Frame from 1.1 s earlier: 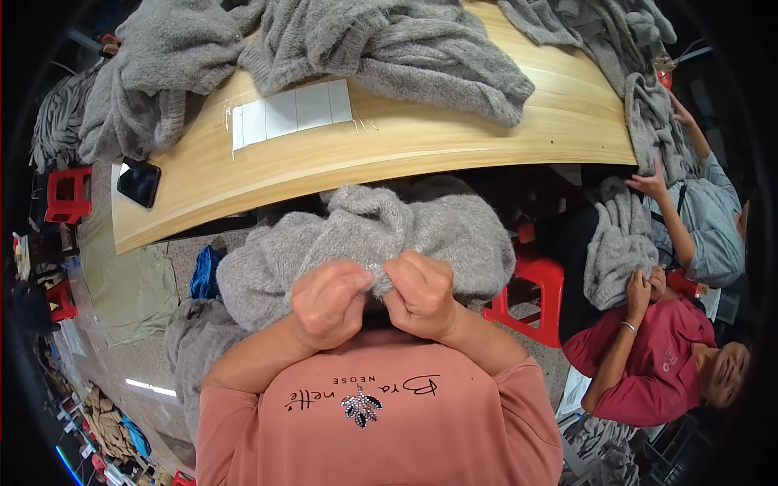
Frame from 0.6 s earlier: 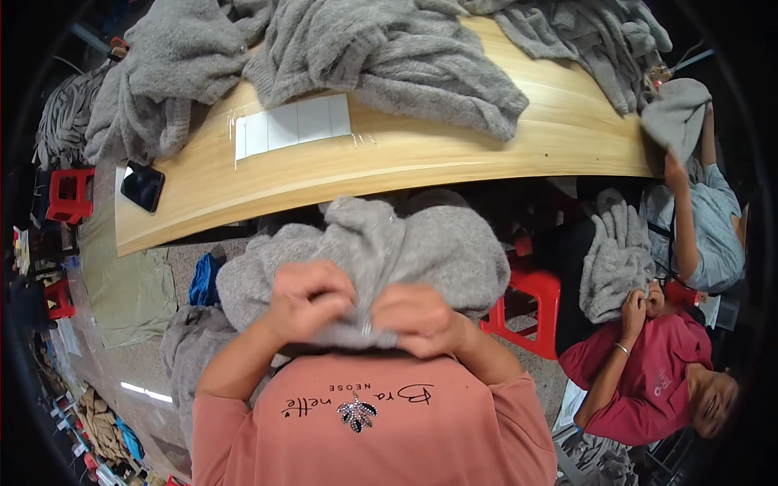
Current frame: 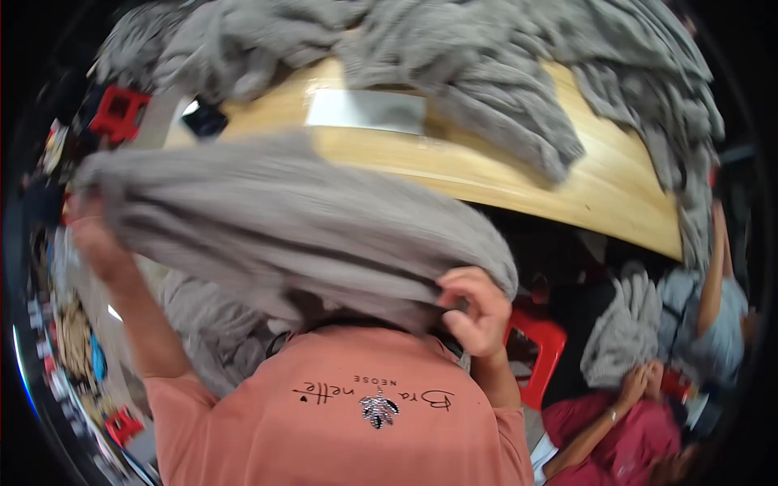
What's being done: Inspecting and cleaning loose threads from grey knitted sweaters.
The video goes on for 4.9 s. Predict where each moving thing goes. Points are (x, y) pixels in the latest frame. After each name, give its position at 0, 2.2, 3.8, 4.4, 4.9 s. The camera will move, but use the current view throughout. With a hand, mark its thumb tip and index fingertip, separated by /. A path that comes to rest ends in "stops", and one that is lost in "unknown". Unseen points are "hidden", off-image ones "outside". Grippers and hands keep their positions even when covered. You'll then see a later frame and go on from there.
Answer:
grey fuzzy knitted sweater: (310, 231) (382, 266) (410, 274) (388, 272) (469, 302)
left hand: (100, 178)/(96, 167) (418, 341)/(428, 298) (381, 282)/(376, 273) (343, 295)/(350, 275) (385, 272)/(412, 265)
right hand: (452, 314)/(447, 286) (444, 295)/(434, 252) (434, 306)/(449, 297) (504, 247)/(525, 233) (384, 350)/(379, 321)

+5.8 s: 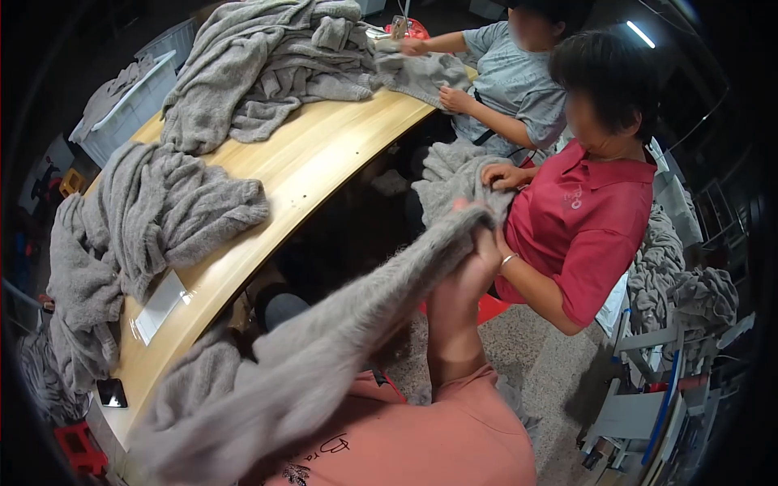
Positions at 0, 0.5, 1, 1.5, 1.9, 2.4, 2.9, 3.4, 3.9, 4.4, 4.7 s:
grey fuzzy knitted sweater: (298, 364) (273, 352) (169, 421) (267, 312) (255, 331) (284, 317) (281, 325) (282, 325) (274, 333) (272, 335) (271, 324)
right hand: (463, 229)/(463, 218) (367, 239)/(370, 233) (314, 263)/(316, 259) (377, 200)/(385, 183) (267, 357)/(261, 351) (250, 355)/(231, 336) (229, 365)/(231, 360) (223, 353)/(229, 348) (265, 363)/(265, 353) (263, 382)/(261, 376) (233, 366)/(234, 361)

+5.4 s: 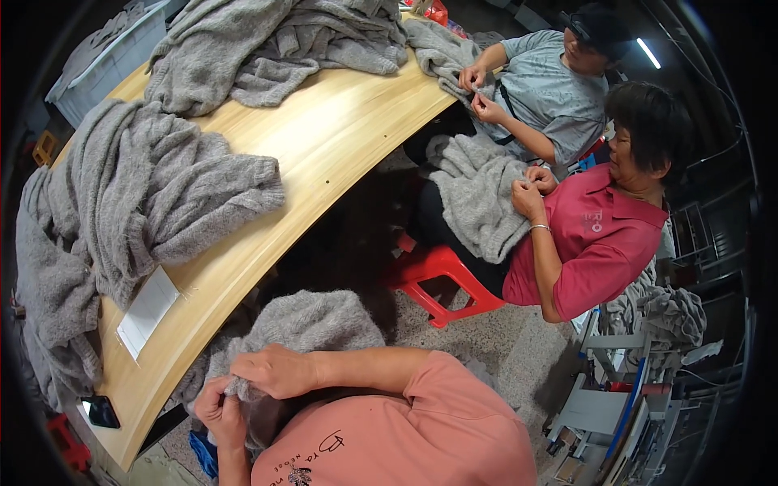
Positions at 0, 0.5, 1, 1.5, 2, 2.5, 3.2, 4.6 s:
grey fuzzy knitted sweater: (298, 338) (260, 351) (256, 366) (244, 368) (258, 370) (254, 372) (243, 365) (303, 331)
left hand: (237, 387)/(235, 383) (237, 386)/(237, 376) (238, 379)/(236, 372) (256, 384)/(254, 384) (215, 373)/(210, 368) (210, 370)/(209, 368) (252, 380)/(252, 375) (231, 370)/(232, 368)
right hand: (253, 379)/(246, 375) (258, 371)/(254, 370) (281, 331)/(268, 319) (252, 374)/(246, 372) (300, 371)/(285, 347) (295, 349)/(281, 342) (269, 384)/(258, 381) (255, 366)/(251, 364)

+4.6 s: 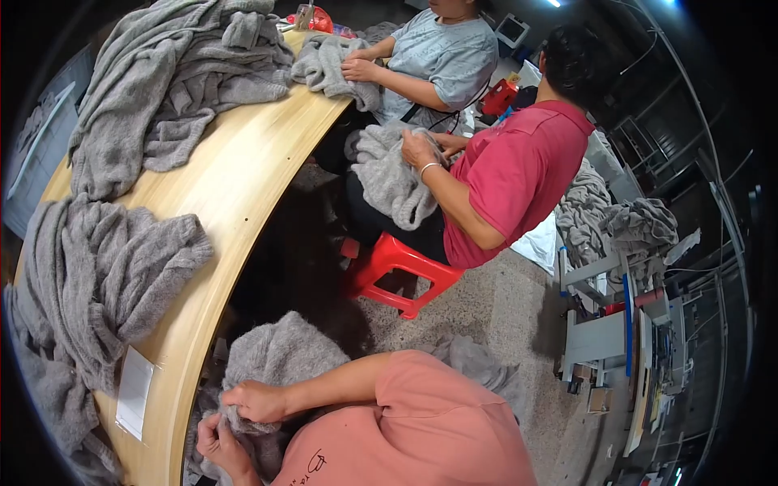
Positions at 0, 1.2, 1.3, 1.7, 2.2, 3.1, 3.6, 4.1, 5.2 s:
grey fuzzy knitted sweater: (270, 364) (282, 362) (282, 365) (276, 371) (233, 413) (240, 411) (238, 413) (235, 413) (221, 411)
left hand: (221, 421)/(222, 418) (225, 431)/(225, 424) (224, 435)/(226, 430) (227, 438)/(229, 440) (253, 428)/(252, 431) (211, 431)/(208, 426) (189, 438)/(190, 430) (193, 437)/(191, 429) (240, 428)/(238, 422)
right hand: (240, 410)/(236, 409) (244, 432)/(236, 425) (238, 439)/(234, 430) (232, 435)/(236, 429) (238, 418)/(240, 420) (276, 411)/(265, 401) (280, 404)/(254, 389) (275, 381)/(250, 377) (247, 418)/(234, 421)

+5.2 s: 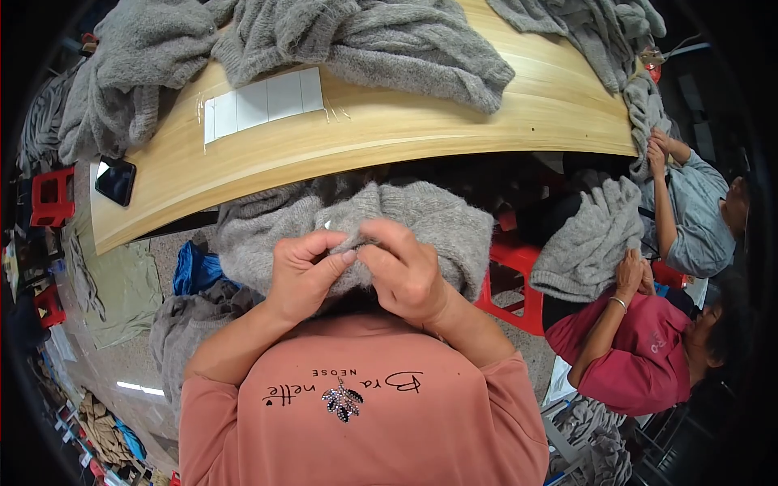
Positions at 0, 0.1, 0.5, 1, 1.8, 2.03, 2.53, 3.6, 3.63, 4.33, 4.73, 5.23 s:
grey fuzzy knitted sweater: (359, 225) (359, 225) (357, 227) (356, 230) (359, 224) (360, 222) (360, 222) (357, 232) (357, 232) (354, 242) (360, 228) (424, 242)
left hand: (351, 257)/(358, 250) (348, 257)/(353, 246) (342, 258)/(350, 251) (342, 252)/(347, 250) (331, 242)/(336, 237) (338, 244)/(342, 238) (339, 245)/(339, 239) (315, 234)/(324, 225) (313, 233)/(323, 224) (333, 241)/(332, 237) (333, 254)/(327, 250) (327, 253)/(334, 245)
right hand: (376, 260)/(369, 251) (380, 257)/(368, 246) (383, 261)/(363, 241) (383, 272)/(370, 255) (361, 272)/(363, 253) (371, 265)/(372, 242) (376, 250)/(376, 244) (403, 243)/(398, 222) (414, 240)/(408, 218) (368, 234)/(368, 245) (359, 244)/(359, 239) (339, 239)/(351, 237)

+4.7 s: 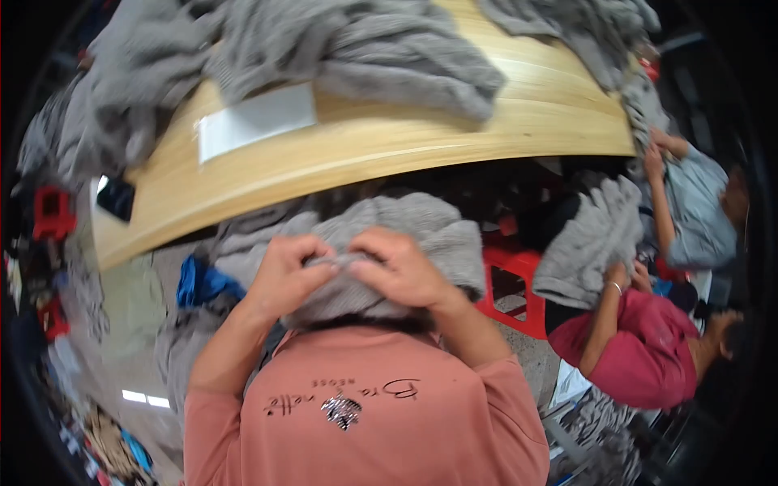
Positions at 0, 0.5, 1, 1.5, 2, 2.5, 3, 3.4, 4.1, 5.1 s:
grey fuzzy knitted sweater: (359, 245) (423, 256) (432, 251) (439, 257) (379, 258) (386, 255) (392, 246) (429, 263) (442, 267) (365, 251)
left hand: (333, 273)/(327, 269) (327, 271)/(333, 263) (311, 232)/(325, 228) (282, 269)/(296, 213) (274, 241)/(284, 231) (239, 180)/(272, 177) (217, 194)/(237, 177) (302, 219)/(305, 210) (344, 268)/(350, 263) (349, 285)/(355, 282)
right hand: (358, 262)/(358, 257) (338, 258)/(350, 255) (347, 267)/(360, 253) (395, 270)/(395, 263) (389, 285)/(412, 241) (406, 261)/(401, 247) (405, 266)/(398, 259) (358, 316)/(359, 305) (363, 308)/(376, 305) (383, 290)/(371, 280)

